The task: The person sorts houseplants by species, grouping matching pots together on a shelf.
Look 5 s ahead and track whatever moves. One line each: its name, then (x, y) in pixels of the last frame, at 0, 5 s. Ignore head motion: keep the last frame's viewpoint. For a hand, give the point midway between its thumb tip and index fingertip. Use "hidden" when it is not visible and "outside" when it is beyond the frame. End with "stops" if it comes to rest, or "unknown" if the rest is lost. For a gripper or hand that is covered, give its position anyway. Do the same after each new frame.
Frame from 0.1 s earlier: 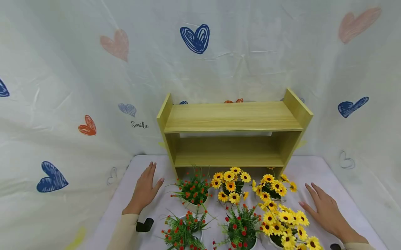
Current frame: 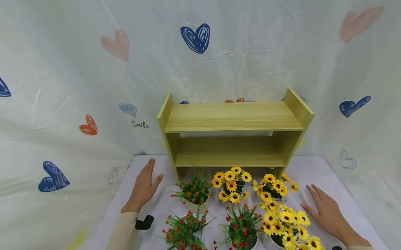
left hand: (155, 168) (157, 118)

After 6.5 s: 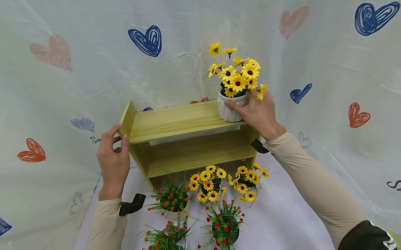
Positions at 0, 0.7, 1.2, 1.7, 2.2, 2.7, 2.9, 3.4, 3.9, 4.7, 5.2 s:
sparse yellow daisy plant in white pot with twine: (246, 182) (246, 182) (246, 182) (246, 182) (246, 182) (248, 181) (248, 181) (248, 181) (249, 183) (262, 188) (258, 177)
right hand: (235, 95) (250, 117) (272, 171) (266, 190) (256, 190) (252, 183) (252, 182) (249, 180) (251, 184) (261, 189) (257, 176)

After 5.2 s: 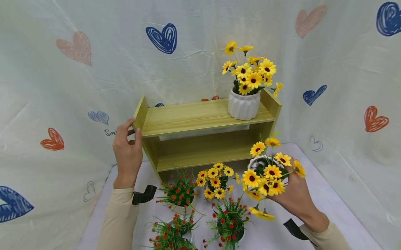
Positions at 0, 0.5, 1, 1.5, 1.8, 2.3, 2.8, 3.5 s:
sparse yellow daisy plant in white pot with twine: (266, 176) (244, 166) (215, 143) (201, 110) (199, 101) (199, 97) (204, 96) (205, 95)
right hand: (265, 176) (244, 162) (217, 138) (203, 110) (199, 103) (200, 99) (202, 99) (225, 140)

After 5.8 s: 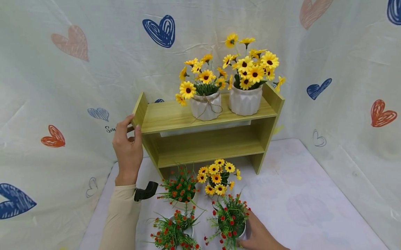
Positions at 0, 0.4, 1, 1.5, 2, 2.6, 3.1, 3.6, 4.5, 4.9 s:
red-flowered plant in smooth white pot: (230, 219) (235, 222) (260, 198) (261, 158) (244, 141) (240, 135) stops
right hand: (230, 222) (234, 223) (264, 201) (262, 163) (245, 149) (243, 140) (248, 159) (230, 190) (217, 187) (217, 190)

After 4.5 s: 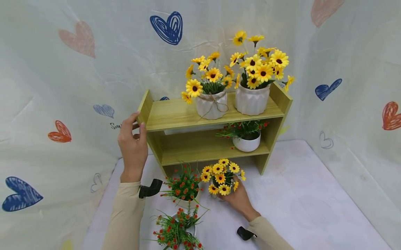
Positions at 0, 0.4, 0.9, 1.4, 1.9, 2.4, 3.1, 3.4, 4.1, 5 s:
round yellow daisy plant in white pot with twine: (222, 178) (224, 182) (227, 192) (223, 186) (190, 162) (158, 118) (156, 97) (159, 95) stops
right hand: (220, 186) (221, 189) (227, 202) (223, 189) (193, 157) (160, 120) (156, 102) (158, 100) (178, 148) (202, 220)

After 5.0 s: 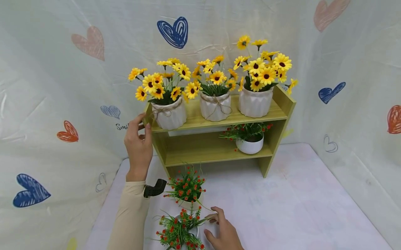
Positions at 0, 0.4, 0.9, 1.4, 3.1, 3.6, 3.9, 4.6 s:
red-flowered plant with long leaves in white pot: (181, 230) (181, 230) (181, 230) (184, 230) hidden (222, 177) (215, 156) (208, 143)
right hand: (205, 221) (194, 235) (197, 232) (185, 227) unknown

